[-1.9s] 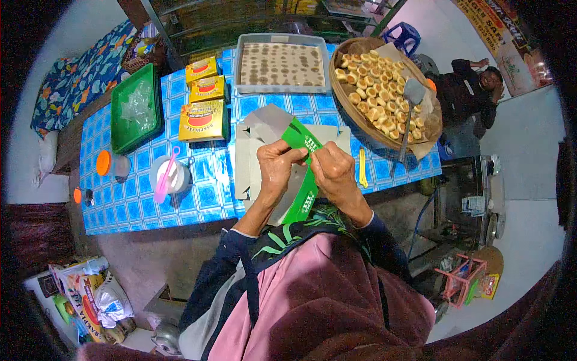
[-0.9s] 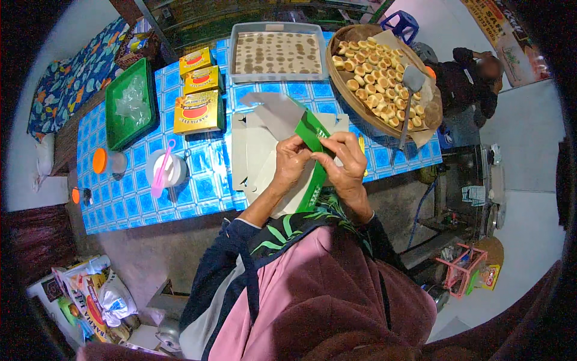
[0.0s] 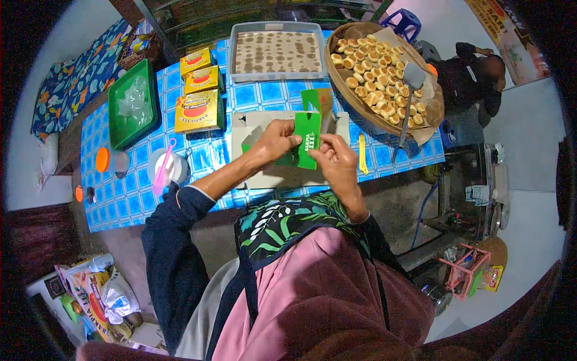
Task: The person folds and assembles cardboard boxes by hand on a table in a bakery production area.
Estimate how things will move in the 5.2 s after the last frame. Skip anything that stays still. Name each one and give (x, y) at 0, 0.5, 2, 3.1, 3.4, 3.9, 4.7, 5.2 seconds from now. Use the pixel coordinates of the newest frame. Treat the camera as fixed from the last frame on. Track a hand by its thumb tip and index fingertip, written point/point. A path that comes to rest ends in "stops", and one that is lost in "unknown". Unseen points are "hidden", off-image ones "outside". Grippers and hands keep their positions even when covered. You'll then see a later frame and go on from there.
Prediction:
green cardboard bakpia box: (299, 140) (293, 172) (291, 179) (293, 142) (287, 155) (286, 152) (291, 159) (289, 161)
left hand: (301, 138)/(307, 133) (301, 167)/(301, 164) (303, 183)/(307, 178) (305, 153)/(301, 141) (298, 139)/(296, 142) (302, 148)/(300, 143) (309, 163)/(312, 160) (307, 166)/(310, 161)
right hand: (314, 156)/(323, 138) (333, 146)/(330, 134) (319, 178)/(317, 160) (336, 146)/(334, 128) (321, 163)/(316, 146) (324, 169)/(324, 155) (315, 168)/(320, 161) (316, 168)/(320, 167)

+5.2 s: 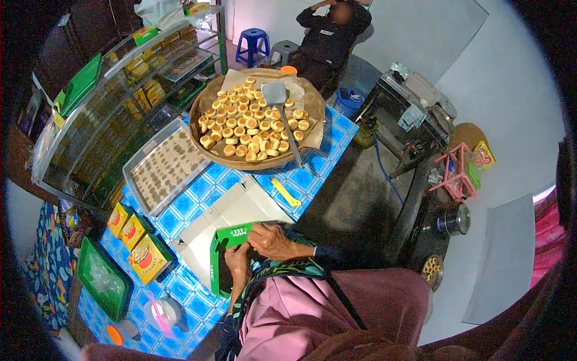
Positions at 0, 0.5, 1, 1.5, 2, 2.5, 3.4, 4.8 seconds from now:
yellow utility knife: (285, 192) (285, 192) (285, 192) (285, 192) (285, 192) (280, 187) (267, 228) (272, 236)
right hand: (253, 242)/(255, 239) (253, 246)/(255, 244) (256, 244)/(260, 242) (253, 244)/(254, 241) (256, 247)/(258, 244) (280, 191)/(283, 186) (273, 229)/(261, 221) (273, 241)/(267, 234)

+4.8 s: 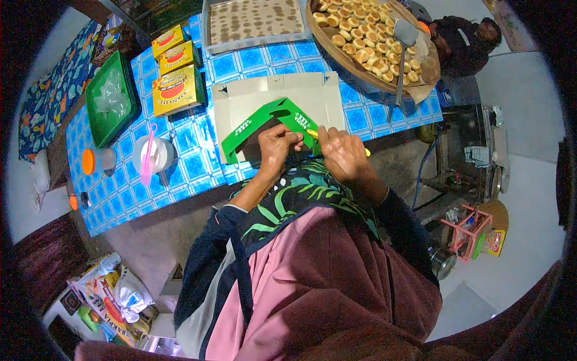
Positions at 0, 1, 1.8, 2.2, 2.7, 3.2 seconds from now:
green cardboard bakpia box: (270, 129) (269, 128) (273, 122) (282, 125) (278, 122) (273, 122)
yellow utility knife: (332, 142) (317, 129) (349, 100) (362, 111) (356, 112) (356, 112)
left hand: (300, 135)/(300, 134) (293, 126)/(297, 122) (275, 114)/(275, 112) (289, 121)/(287, 115) (280, 112)/(279, 105) (287, 123)/(285, 117)
right hand: (329, 147)/(329, 137) (327, 139)/(321, 118) (350, 115)/(356, 98) (361, 111)/(364, 101) (323, 148)/(326, 129) (303, 149)/(308, 130)

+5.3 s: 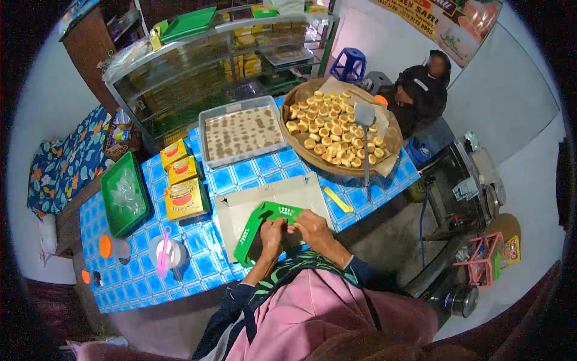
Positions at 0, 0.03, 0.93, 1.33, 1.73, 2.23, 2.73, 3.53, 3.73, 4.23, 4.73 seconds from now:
green cardboard bakpia box: (266, 227) (265, 226) (278, 231) (281, 232) (283, 233) (281, 235) (281, 236) (281, 229) (281, 227) (281, 225) (281, 220)
left hand: (285, 218)/(290, 223) (284, 217)/(290, 223) (279, 233)/(282, 223) (281, 237)/(284, 225) (284, 241)/(284, 226) (284, 244)/(283, 229) (283, 246)/(285, 231) (281, 244)/(282, 230) (282, 243)/(283, 231) (279, 241)/(282, 229) (279, 237)/(287, 237)
right hand: (297, 223)/(298, 222) (298, 222)/(298, 222) (292, 215)/(290, 209) (291, 235)/(290, 228) (296, 239)/(295, 232) (294, 243)/(294, 241) (292, 247)/(281, 245) (292, 249)/(286, 248) (290, 248)/(285, 246) (286, 255)/(287, 249) (285, 253)/(282, 248)

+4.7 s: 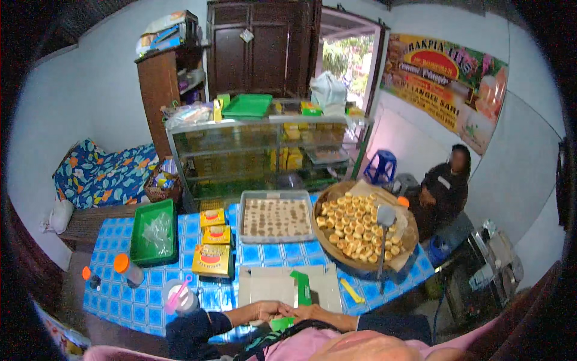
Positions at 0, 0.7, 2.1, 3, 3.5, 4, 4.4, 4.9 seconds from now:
green cardboard bakpia box: (296, 298) (292, 303) (299, 315) (304, 313) stops
left hand: (291, 313)/(298, 314) (287, 320)/(290, 321) (299, 328)/(300, 326) (304, 324)/(307, 322) (305, 324)/(308, 325) (308, 326)/(309, 327) (306, 321)/(309, 320) (309, 326)/(313, 323)
right hand: (293, 325)/(292, 321) (296, 329)/(292, 321) (304, 330)/(301, 326) (314, 325)/(314, 321) (313, 325)/(308, 320) (313, 319)/(304, 315) (313, 317)/(301, 312) (317, 311)/(307, 296)

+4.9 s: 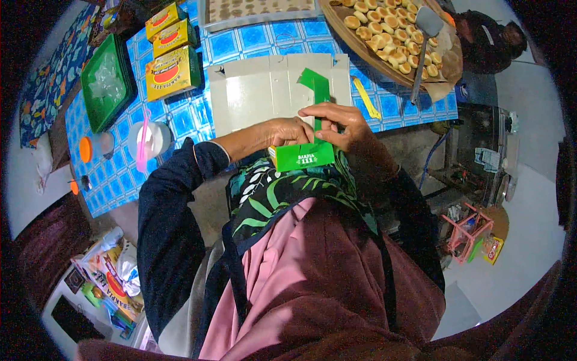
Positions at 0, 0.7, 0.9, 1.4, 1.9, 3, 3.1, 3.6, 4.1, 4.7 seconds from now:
green cardboard bakpia box: (306, 135) (303, 137) (299, 134) (285, 134) (300, 128) (293, 133) (292, 133) (285, 137) (283, 138) (287, 133)
left hand: (309, 150)/(315, 146) (309, 153)/(315, 153) (305, 163)/(315, 155) (287, 149)/(293, 142) (304, 124)/(308, 121) (310, 128)/(325, 119) (309, 130)/(324, 121) (306, 132)/(315, 127) (309, 133)/(315, 127) (306, 124)/(307, 126)
right hand: (322, 138)/(309, 113) (333, 124)/(333, 95) (330, 125)/(333, 93) (312, 110)/(313, 85) (351, 91)/(351, 89) (334, 120)/(335, 112) (332, 122)/(331, 118) (325, 128)/(325, 124) (325, 131)/(325, 125) (366, 101)/(372, 94)

